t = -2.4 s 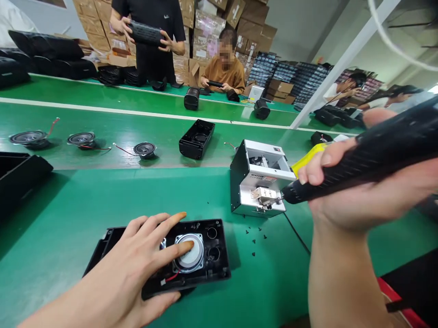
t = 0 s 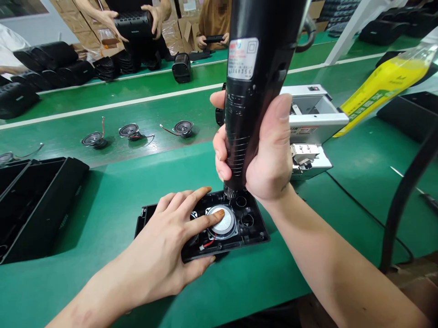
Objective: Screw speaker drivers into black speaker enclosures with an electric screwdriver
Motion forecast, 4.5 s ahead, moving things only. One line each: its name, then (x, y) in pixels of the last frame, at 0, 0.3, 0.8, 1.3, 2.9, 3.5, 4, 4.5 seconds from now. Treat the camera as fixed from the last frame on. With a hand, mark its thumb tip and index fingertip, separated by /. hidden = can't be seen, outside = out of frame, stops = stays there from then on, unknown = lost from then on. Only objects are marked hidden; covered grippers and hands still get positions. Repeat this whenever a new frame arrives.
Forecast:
black electric screwdriver: (252, 82) (246, 92) (243, 107) hidden (186, 148) (182, 155) (176, 159) (160, 149)
black speaker enclosure with two drivers: (204, 227) (205, 226) (204, 227) (202, 229) (218, 230) (215, 230) stops
left hand: (207, 251)/(225, 218) (208, 249)/(224, 217) (206, 250)/(225, 216) (199, 254)/(221, 215) (200, 272)/(224, 224) (201, 272)/(224, 224) (201, 270)/(222, 223) (201, 266)/(222, 223)
right hand: (282, 76)/(223, 125) (267, 92)/(208, 118) (282, 121)/(223, 157) unknown

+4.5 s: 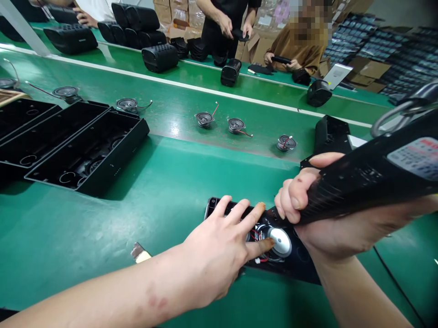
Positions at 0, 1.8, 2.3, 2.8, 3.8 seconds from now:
black electric screwdriver: (363, 178) hidden hidden hidden (410, 158)
black speaker enclosure with two drivers: (261, 241) (274, 241) (269, 242) stops
left hand: (240, 271)/(276, 241) (255, 271)/(264, 229) (233, 259)/(262, 236) (233, 258)/(264, 236) (239, 255)/(264, 235)

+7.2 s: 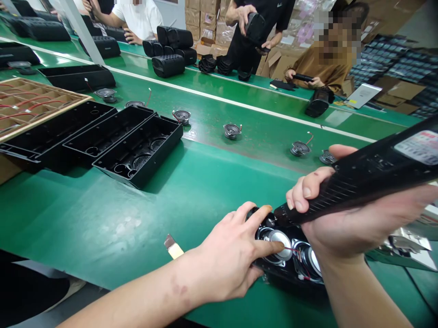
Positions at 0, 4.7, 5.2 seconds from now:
black speaker enclosure with two drivers: (294, 253) (304, 254) (282, 252)
left hand: (262, 272)/(288, 247) (307, 288)/(330, 269) unknown

